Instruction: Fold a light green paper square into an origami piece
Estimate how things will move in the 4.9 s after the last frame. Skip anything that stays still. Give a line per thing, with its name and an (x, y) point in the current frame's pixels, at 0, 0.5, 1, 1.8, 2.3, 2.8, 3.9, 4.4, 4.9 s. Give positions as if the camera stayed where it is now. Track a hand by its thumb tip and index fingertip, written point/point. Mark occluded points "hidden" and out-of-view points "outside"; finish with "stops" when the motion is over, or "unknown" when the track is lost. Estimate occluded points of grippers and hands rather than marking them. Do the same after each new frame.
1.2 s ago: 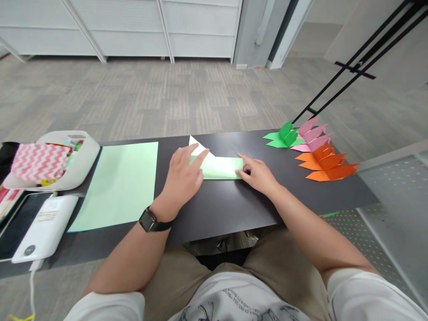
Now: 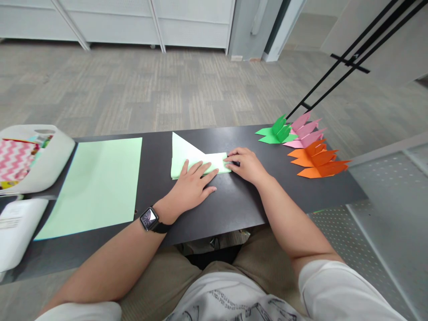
creased light green paper sheet: (195, 160) (195, 159) (195, 158) (196, 158) (198, 160) (198, 161) (204, 169) stops
left hand: (214, 187)/(219, 172) (214, 188)/(218, 173) (214, 188)/(218, 173) (205, 168)/(207, 164) (204, 172)/(203, 162) (202, 172)/(202, 163) (205, 181)/(210, 174) (209, 188)/(212, 176) (217, 206)/(214, 183)
right hand: (227, 166)/(223, 163) (229, 169)/(223, 162) (229, 170)/(223, 162) (230, 170)/(223, 162) (231, 165)/(224, 159) (226, 173)/(221, 168) (222, 172)/(215, 169) (215, 173)/(206, 172) (213, 174)/(205, 172)

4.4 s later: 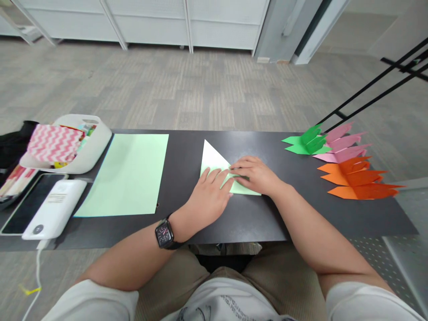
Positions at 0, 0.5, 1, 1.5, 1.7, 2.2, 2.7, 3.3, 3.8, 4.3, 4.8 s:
left hand: (231, 193)/(234, 181) (236, 213)/(234, 188) (236, 215)/(235, 188) unknown

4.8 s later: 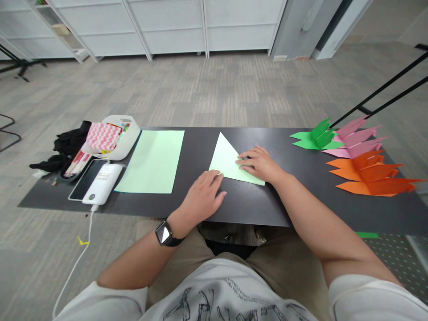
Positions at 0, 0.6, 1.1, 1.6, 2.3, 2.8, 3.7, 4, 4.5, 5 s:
left hand: (224, 191)/(225, 176) (242, 199)/(241, 181) (252, 201)/(246, 182) (258, 207)/(252, 183) (268, 208)/(260, 184) (271, 210)/(267, 187) (248, 196)/(245, 180) (211, 182)/(210, 173) (226, 177)/(224, 178) (225, 164)/(222, 166)
right hand: (241, 167)/(235, 164) (242, 167)/(235, 164) (241, 167)/(235, 164) (241, 167)/(234, 164) (241, 167)/(234, 164) (241, 167)/(234, 164) (240, 167)/(234, 164) (240, 167)/(234, 164) (241, 166)/(237, 160) (255, 176)/(251, 167)

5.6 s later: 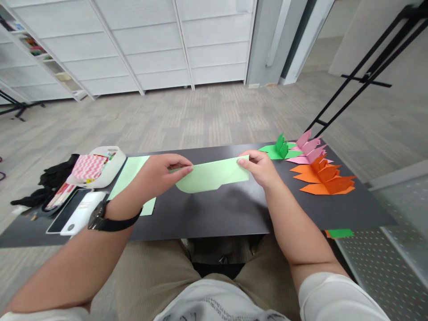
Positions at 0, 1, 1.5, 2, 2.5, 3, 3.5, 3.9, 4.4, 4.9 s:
creased light green paper sheet: (211, 175) (209, 171) (207, 172) (207, 172) (203, 157) (203, 175) (206, 177) stops
left hand: (192, 168)/(191, 171) (192, 159)/(191, 161) (190, 159)/(189, 162) (190, 159)/(187, 162) (177, 164)/(176, 164) (184, 183)/(186, 182) (212, 184)/(211, 174) (210, 186)/(211, 176) (210, 186)/(211, 176) (211, 190)/(211, 176)
right hand: (238, 161)/(236, 162) (240, 150)/(240, 155) (236, 153)/(237, 155) (234, 153)/(237, 157) (243, 156)/(237, 146) (228, 173)/(226, 168) (226, 177)/(225, 174) stops

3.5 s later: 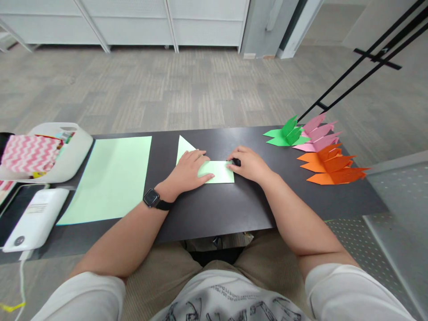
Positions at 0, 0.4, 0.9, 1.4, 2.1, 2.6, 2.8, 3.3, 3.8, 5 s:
left hand: (213, 176)/(210, 163) (211, 178)/(211, 165) (210, 178)/(211, 166) (212, 183)/(211, 166) (209, 175)/(210, 166) (206, 179)/(210, 166) (207, 182)/(210, 165) (207, 183)/(210, 165) (208, 183)/(210, 163) (194, 187)/(194, 183)
right hand: (228, 167)/(227, 163) (228, 166)/(226, 162) (228, 165)/(226, 162) (228, 166)/(226, 162) (223, 189)/(215, 187) (218, 193)/(211, 188) (219, 193)/(213, 188) (244, 188)/(239, 187) (229, 191)/(221, 187) (228, 185)/(222, 179)

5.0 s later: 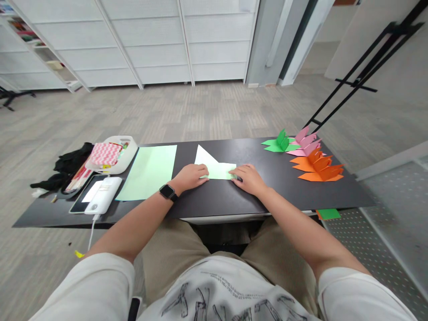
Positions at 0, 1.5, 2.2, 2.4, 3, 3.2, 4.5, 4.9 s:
creased light green paper sheet: (213, 167) (219, 176) (211, 196) (211, 197) (211, 195) (210, 194) (208, 191) (208, 190)
left hand: (208, 179)/(207, 177) (215, 142)/(216, 143) (217, 167)/(217, 171) (216, 168)/(217, 171) (217, 167)/(219, 169) (216, 167)/(218, 169) (213, 164)/(213, 168) (213, 164)/(213, 167)
right hand: (233, 179)/(229, 174) (241, 146)/(240, 137) (222, 168)/(221, 168) (223, 169)/(223, 169) (222, 168)/(221, 168) (223, 168)/(222, 168) (233, 167)/(233, 167) (238, 167)/(238, 166)

